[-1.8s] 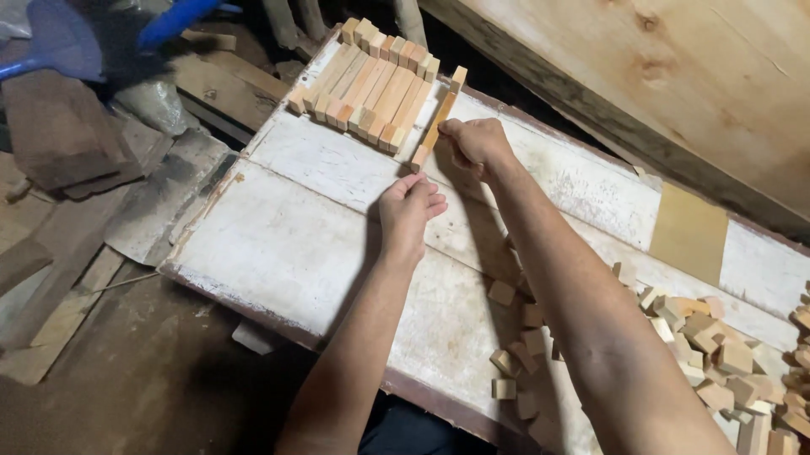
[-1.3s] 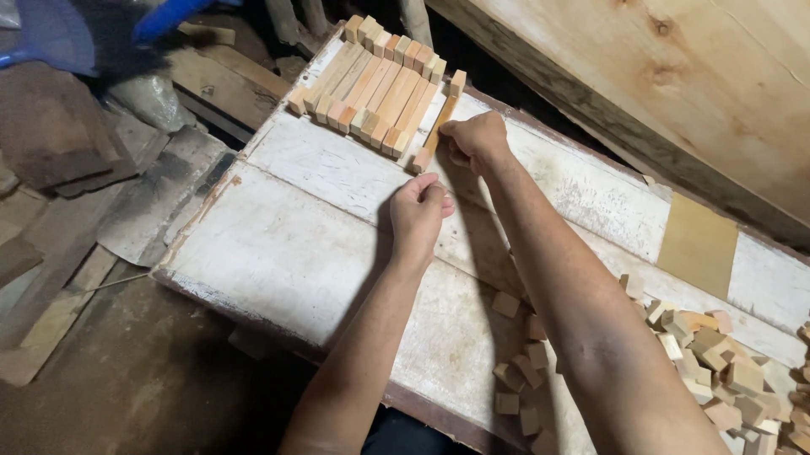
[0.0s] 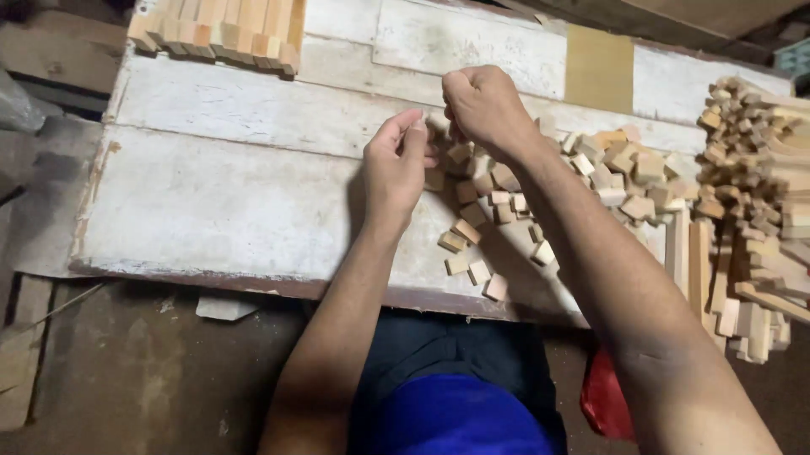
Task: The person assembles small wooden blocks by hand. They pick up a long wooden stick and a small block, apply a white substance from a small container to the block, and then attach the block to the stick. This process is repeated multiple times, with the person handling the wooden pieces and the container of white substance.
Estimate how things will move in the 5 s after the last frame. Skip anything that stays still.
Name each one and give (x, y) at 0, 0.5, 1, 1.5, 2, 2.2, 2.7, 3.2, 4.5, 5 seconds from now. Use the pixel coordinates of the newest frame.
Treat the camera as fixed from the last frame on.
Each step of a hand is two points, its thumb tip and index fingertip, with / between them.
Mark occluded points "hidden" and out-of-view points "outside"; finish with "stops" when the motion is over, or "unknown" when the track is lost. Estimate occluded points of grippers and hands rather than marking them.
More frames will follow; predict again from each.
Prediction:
long golden wooden stick: hidden hidden (716, 270) (724, 264) (726, 269) (707, 305) (550, 316) (546, 324) (549, 338) (552, 344)
thin glue applicator stick: hidden hidden hidden hidden hidden (610, 289) (610, 289) (597, 285) (605, 288) (584, 294)
left hand: (418, 126)/(422, 112) (554, 253)/(553, 239) (699, 320)/(699, 301) (716, 318)/(713, 301) (707, 312)/(705, 294) (690, 301)/(683, 283) (561, 303)/(562, 287) (552, 300)/(566, 292) (562, 302)/(572, 296) (567, 310)/(579, 302)
right hand: (454, 89)/(460, 112) (590, 270)/(585, 272) (665, 305)/(677, 294) (693, 292)/(699, 288) (710, 298)/(711, 297) (715, 323)/(712, 317) (668, 307)/(674, 303) (627, 310)/(623, 301) (655, 318)/(643, 332) (636, 325)/(632, 317)

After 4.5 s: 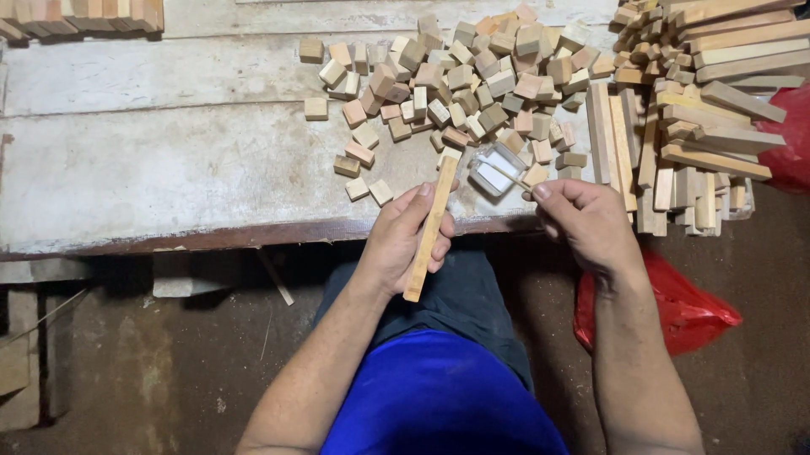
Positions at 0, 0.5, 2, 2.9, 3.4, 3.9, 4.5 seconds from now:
long golden wooden stick: (430, 229) (430, 233) (417, 183) (410, 164) (407, 159) (390, 183) (370, 195)
thin glue applicator stick: (509, 177) (486, 188) (455, 239) (446, 229) (450, 242) (514, 171) hidden
left hand: (430, 186)/(453, 184) (432, 192)/(458, 187) (405, 142)/(434, 142) (392, 121)/(426, 117) (388, 116)/(422, 111) (376, 140)/(404, 140) (350, 152)/(377, 150)
right hand: (537, 185)/(532, 205) (516, 195)/(514, 190) (485, 240)/(479, 235) (475, 241)/(473, 222) (481, 254)/(478, 236) (526, 180)/(527, 172) (408, 107)/(431, 111)

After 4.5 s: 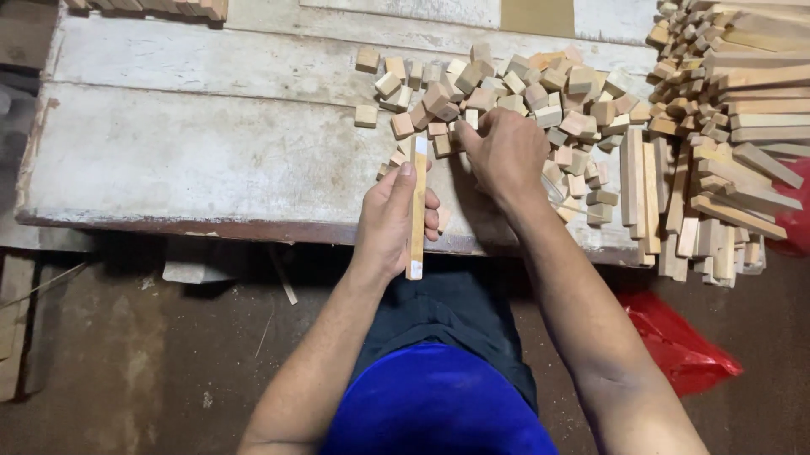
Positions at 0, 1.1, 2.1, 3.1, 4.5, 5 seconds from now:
long golden wooden stick: (418, 207) (428, 191) (423, 205) (426, 210) (444, 221) (446, 236)
small wooden block: hidden (474, 167) (474, 177) (478, 183) (481, 186) (472, 164)
left hand: (408, 164)/(429, 165) (464, 204)/(448, 150) (468, 208)/(455, 159) (469, 209)/(460, 165) (487, 203)/(482, 187) (461, 202)/(472, 181)
right hand: (459, 128)/(479, 135) (473, 183)/(479, 179) (470, 186)/(474, 186) (463, 186)/(469, 190) (488, 193)/(479, 176) (502, 156)/(465, 163)

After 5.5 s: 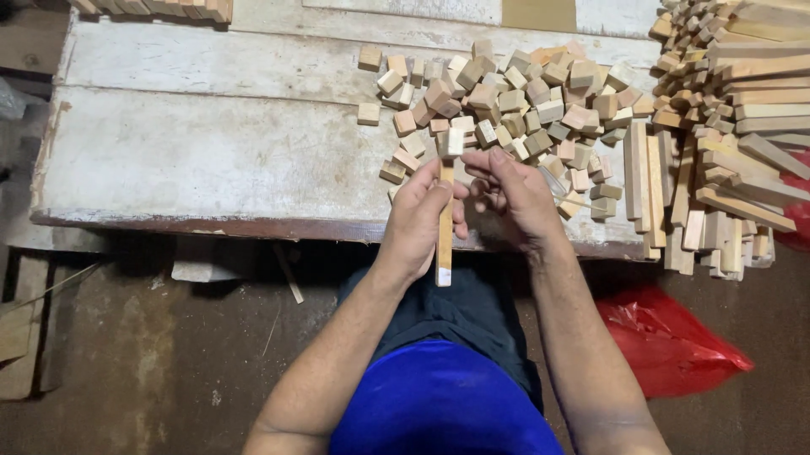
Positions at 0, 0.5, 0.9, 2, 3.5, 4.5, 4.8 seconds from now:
long golden wooden stick: (445, 217) (427, 207) (436, 225) (360, 232) (439, 251) stops
small wooden block: (451, 143) (388, 138) (388, 184) (363, 300) (416, 318) stops
small wooden block: (368, 114) (368, 114) (368, 114) (368, 114) (476, 206) stops
left hand: (451, 186)/(455, 160) (408, 179)/(406, 149) (384, 188)/(423, 185) (361, 243)/(363, 197) (459, 225)/(467, 201) (471, 227)/(465, 213) (470, 226)/(466, 214)
right hand: (495, 151)/(468, 156) (435, 214)/(434, 216) (449, 241)/(449, 237) (385, 128)/(373, 110) (475, 205)/(480, 182) (479, 207)/(479, 188) (478, 208)/(479, 191)

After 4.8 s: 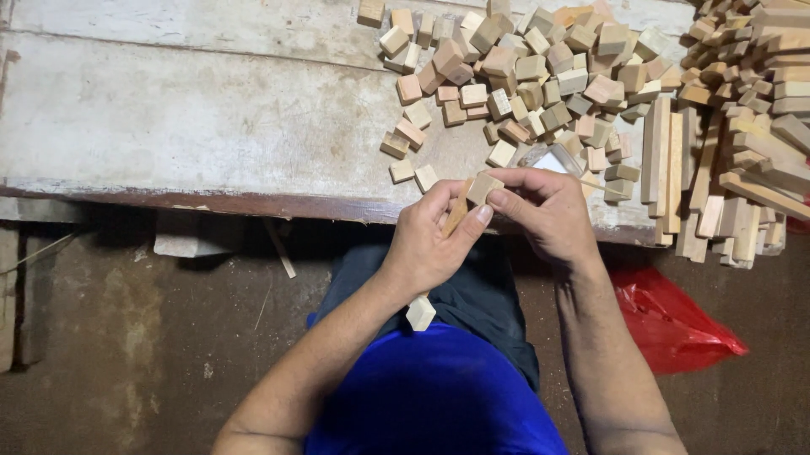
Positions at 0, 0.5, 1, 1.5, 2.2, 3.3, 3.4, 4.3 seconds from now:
long golden wooden stick: (444, 240) (447, 238) (456, 210) (462, 206) (464, 199) (470, 202) (466, 198) outside
small wooden block: (420, 313) (423, 313) (440, 283) (445, 283) (454, 283) (464, 280) (459, 278) (309, 54)
small wooden block: (483, 190) (483, 187) (502, 128) (505, 102) (502, 98) (495, 107) (494, 108) outside
left hand: (481, 210)/(476, 195) (482, 205)/(480, 195) (497, 155)/(493, 140) (493, 121)/(495, 122) (470, 112)/(480, 139) (498, 145)/(496, 141) (482, 170)/(482, 155) (260, 24)/(273, 23)
right hand: (489, 189)/(490, 169) (485, 188)/(484, 166) (494, 128)/(489, 104) (492, 101)/(486, 112) (490, 100)/(489, 121) (487, 104)/(487, 117) (492, 106)/(492, 120) outside/(326, 0)

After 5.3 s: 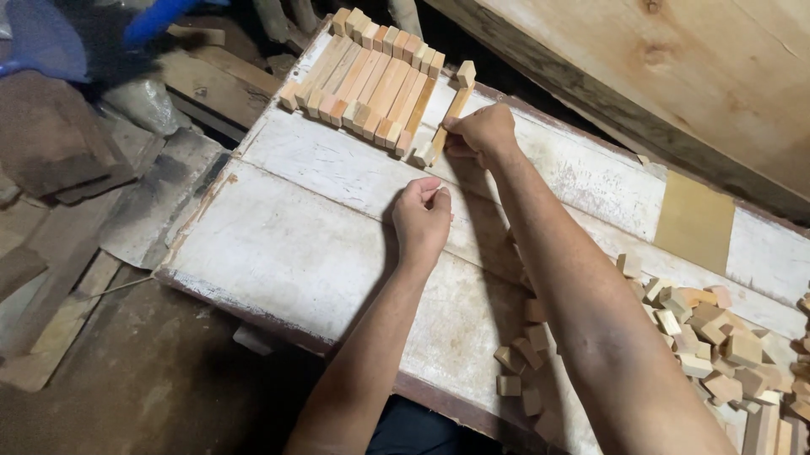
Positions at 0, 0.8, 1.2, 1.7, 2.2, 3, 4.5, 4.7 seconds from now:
long golden wooden stick: (448, 120) (432, 111) (430, 110) (433, 135) stops
small wooden block: (464, 75) (448, 67) (446, 66) (455, 78) (455, 78) (455, 78) hidden hidden
long pale wooden stick: hidden hidden hidden hidden outside outside (559, 437) (563, 437)
left hand: (445, 191)/(441, 185) (453, 184)/(449, 174) (454, 183)/(449, 171) (541, 270)/(534, 248) outside outside outside outside/(611, 450)
right hand: (446, 118)/(451, 131) (433, 115)/(434, 121) (430, 114)/(433, 121) (560, 234)/(561, 245) outside outside outside outside

